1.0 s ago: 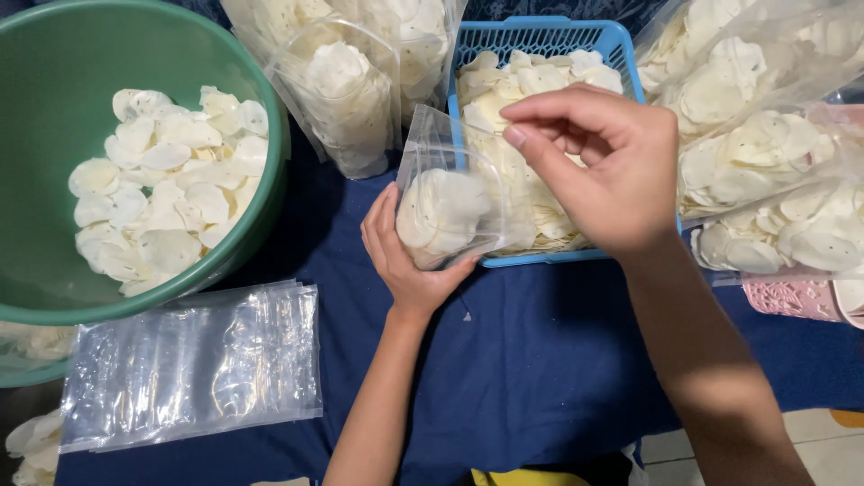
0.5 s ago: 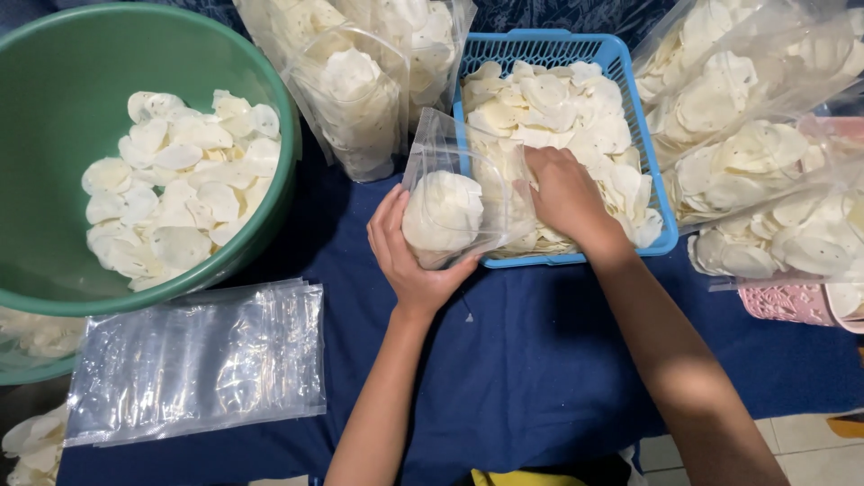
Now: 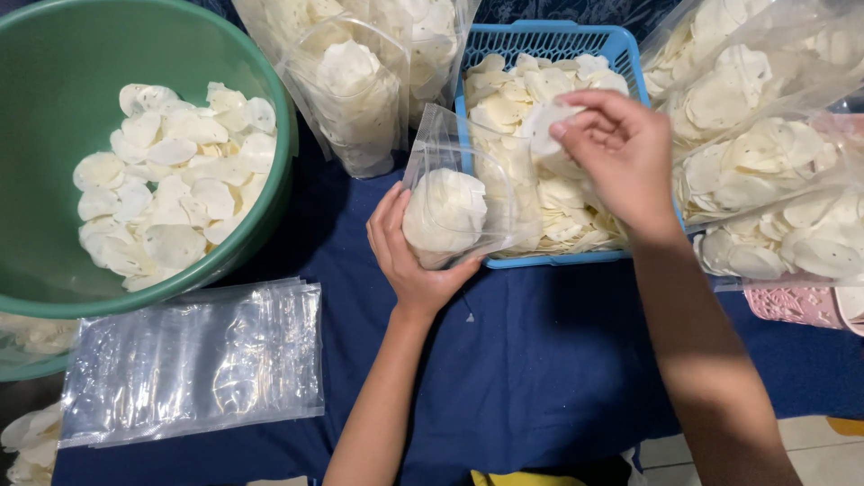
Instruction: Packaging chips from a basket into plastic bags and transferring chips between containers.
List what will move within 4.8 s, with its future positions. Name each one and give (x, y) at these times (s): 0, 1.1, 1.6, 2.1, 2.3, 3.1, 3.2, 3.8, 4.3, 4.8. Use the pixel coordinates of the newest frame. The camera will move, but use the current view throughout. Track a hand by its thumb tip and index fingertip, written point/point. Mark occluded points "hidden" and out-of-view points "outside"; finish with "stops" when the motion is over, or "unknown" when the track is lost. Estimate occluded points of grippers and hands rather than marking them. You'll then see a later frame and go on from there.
thin white chip: hidden hidden hidden hidden hidden hidden hidden hidden (538, 141) (500, 160)
right hand: (558, 129)/(563, 93) (540, 157)/(534, 151) (528, 193)/(497, 177) (536, 185)/(539, 178) (532, 183)/(532, 176) (583, 93)/(584, 76) (574, 88)/(579, 70) (549, 136)/(544, 123) (532, 151)/(531, 132) (513, 155)/(511, 120)

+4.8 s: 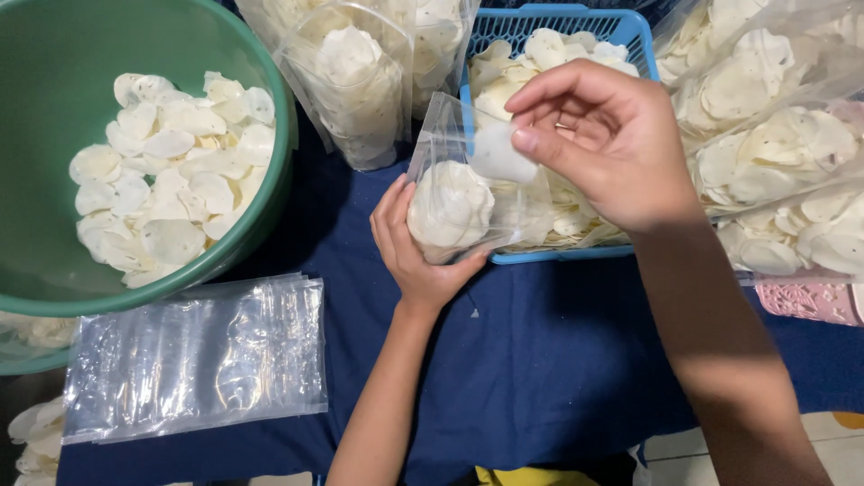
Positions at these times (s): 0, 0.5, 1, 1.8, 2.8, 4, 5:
clear plastic bag partly filled with chips: (459, 189) (462, 193) (469, 191) (469, 193) (461, 196) (471, 196) (447, 211)
right hand: (518, 147)/(516, 110) (574, 160)/(587, 129) (597, 101)/(585, 91) (574, 107)/(565, 97) (511, 186)/(499, 182) (607, 79)/(615, 67) (491, 216)/(494, 197)

